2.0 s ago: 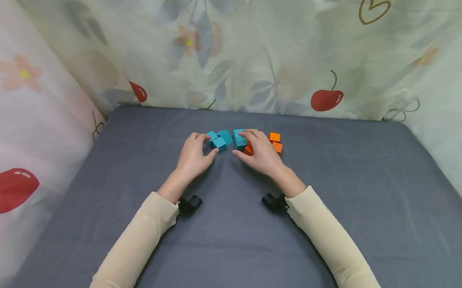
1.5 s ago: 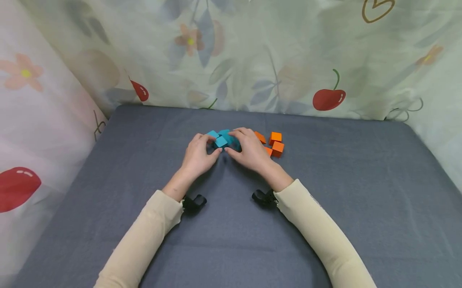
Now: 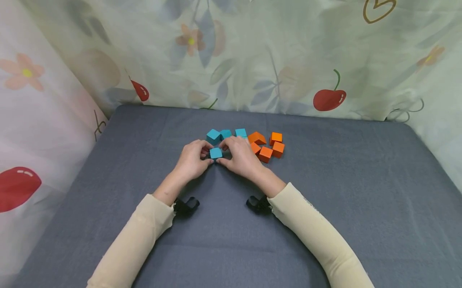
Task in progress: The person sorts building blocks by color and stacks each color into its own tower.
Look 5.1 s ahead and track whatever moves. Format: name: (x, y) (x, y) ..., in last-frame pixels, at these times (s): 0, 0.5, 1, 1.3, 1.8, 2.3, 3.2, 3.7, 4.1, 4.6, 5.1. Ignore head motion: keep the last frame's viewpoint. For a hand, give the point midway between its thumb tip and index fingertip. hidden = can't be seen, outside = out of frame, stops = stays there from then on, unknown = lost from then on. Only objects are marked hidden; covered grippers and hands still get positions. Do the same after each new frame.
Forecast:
blue cube: (216, 154) (206, 160) (197, 163) stops
blue cube: (213, 136) (213, 136) (213, 136) (213, 136) (213, 136) (213, 136) (213, 134) (213, 135) (211, 137) (209, 142) (210, 154)
left hand: (214, 153) (205, 160) (195, 163) stops
right hand: (219, 154) (210, 160) (201, 164) (200, 164) (199, 162) (206, 149) (213, 133) (214, 134) (212, 136) (211, 140) (212, 152)

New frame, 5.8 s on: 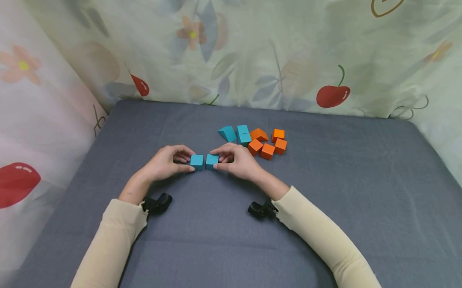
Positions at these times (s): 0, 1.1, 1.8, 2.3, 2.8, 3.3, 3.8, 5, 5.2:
blue cube: (245, 139) (245, 139) (245, 139) (245, 139) (245, 139) (245, 139) (243, 136) (223, 142) (218, 145)
right hand: (214, 159) (213, 157) (231, 140) (239, 135) (243, 136) (244, 137) (244, 134) (225, 140) (220, 143)

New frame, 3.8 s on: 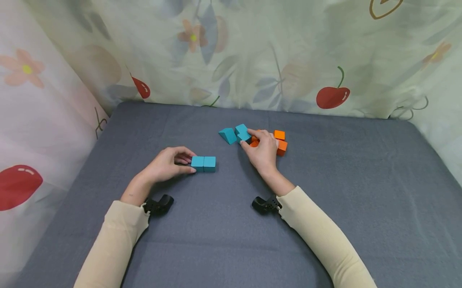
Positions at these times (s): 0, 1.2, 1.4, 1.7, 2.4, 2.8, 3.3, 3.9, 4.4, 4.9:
blue cube: (244, 138) (224, 143) (218, 146) (211, 151) (200, 157) stops
right hand: (244, 135) (226, 141) (221, 144) (214, 149) (204, 154) (200, 155) (201, 155) (220, 147) (228, 139) (233, 132)

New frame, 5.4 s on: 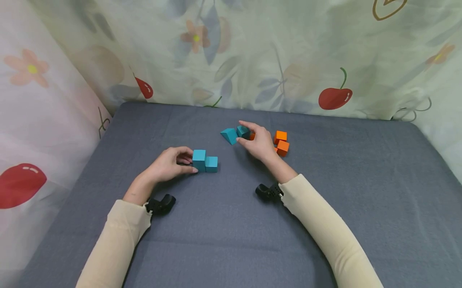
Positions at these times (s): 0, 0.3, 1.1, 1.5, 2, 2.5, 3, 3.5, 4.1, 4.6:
blue cube: (243, 131) (242, 133) (237, 141) (232, 144) (227, 147) (217, 156) (214, 158) stops
right hand: (238, 131) (240, 131) (237, 139) (233, 141) (227, 146) (218, 154) (214, 156) (212, 156) (213, 153) (224, 140)

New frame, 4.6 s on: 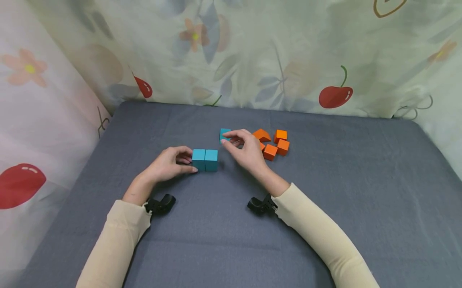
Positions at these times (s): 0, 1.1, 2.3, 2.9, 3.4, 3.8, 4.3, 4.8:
blue triangular block: (225, 134) (226, 135) (224, 138) (218, 140) (216, 140) (212, 142) (208, 149) (205, 151)
right hand: (223, 140) (225, 132) (225, 138) (219, 140) (216, 138) (213, 142) (209, 148) (205, 151)

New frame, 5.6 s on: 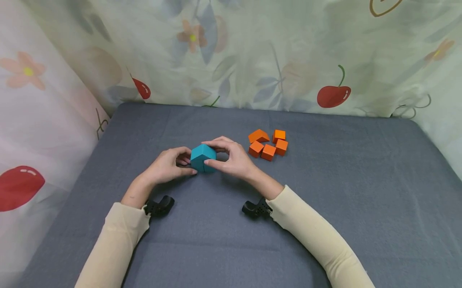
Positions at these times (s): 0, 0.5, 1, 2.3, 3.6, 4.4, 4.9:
left hand: (198, 164) (204, 157) (214, 148) (249, 149) (255, 149) (255, 146) (261, 151)
right hand: (205, 153) (215, 153) (232, 152) (261, 149) (259, 146) (259, 146) (265, 150)

